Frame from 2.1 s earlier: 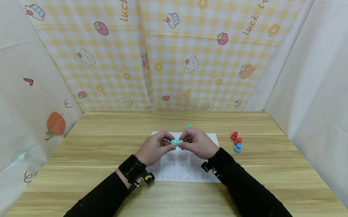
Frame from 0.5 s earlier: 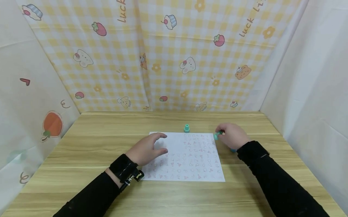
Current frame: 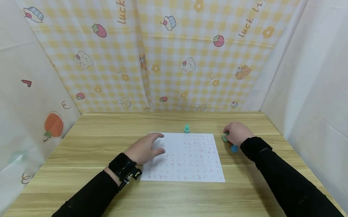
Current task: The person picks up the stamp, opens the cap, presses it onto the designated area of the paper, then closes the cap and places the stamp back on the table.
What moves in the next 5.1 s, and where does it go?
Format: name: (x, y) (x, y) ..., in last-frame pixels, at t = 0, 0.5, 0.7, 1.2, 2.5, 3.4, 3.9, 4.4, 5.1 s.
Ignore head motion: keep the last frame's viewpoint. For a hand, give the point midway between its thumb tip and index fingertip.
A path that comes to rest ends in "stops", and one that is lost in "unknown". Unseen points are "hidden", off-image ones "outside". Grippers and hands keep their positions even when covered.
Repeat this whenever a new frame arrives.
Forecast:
mint green stamp: (186, 128) (186, 128) (186, 128) (186, 128) (186, 129) (185, 126) (181, 129) (175, 134) (170, 138)
mint green stamp cap: (186, 131) (186, 131) (186, 131) (186, 131) (186, 132) (185, 129) (180, 131) (173, 136) (167, 139)
left hand: (162, 144) (161, 144) (161, 143) (163, 143) (163, 143) (163, 143) (164, 141) (167, 139) (170, 140)
right hand: (223, 136) (222, 136) (219, 134) (188, 127) (184, 129) (183, 127) (180, 128) (175, 134) (171, 139)

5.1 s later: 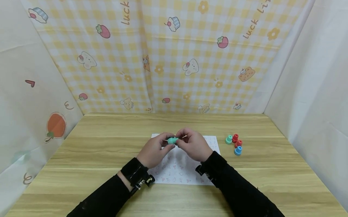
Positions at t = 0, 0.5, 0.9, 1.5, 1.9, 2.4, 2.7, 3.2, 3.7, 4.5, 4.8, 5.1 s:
mint green stamp: (173, 140) (173, 141) (173, 141) (173, 142) (172, 143) (172, 142) (173, 142) (179, 138) (184, 140) (186, 148) stops
right hand: (174, 141) (171, 142) (170, 142) (169, 143) (170, 143) (170, 143) (170, 142) (176, 137) (181, 140) (185, 148) stops

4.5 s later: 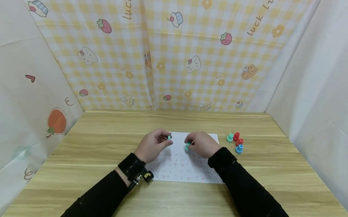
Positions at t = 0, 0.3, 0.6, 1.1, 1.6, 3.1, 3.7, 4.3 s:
mint green stamp: (188, 146) (188, 148) (188, 148) (188, 148) (188, 149) (188, 149) (193, 134) (180, 141)
right hand: (186, 146) (186, 148) (186, 148) (185, 149) (186, 150) (186, 150) (188, 136) (177, 143)

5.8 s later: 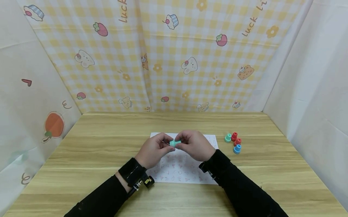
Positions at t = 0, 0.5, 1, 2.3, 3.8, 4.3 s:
mint green stamp: (175, 143) (175, 144) (175, 145) (210, 139) (227, 145) (227, 145)
mint green stamp cap: (171, 143) (171, 144) (171, 145) (208, 141) (227, 148) (227, 148)
left hand: (172, 146) (172, 147) (173, 148) (164, 145) (160, 143) (160, 144)
right hand: (173, 146) (173, 147) (173, 147) (208, 138) (225, 145) (226, 146)

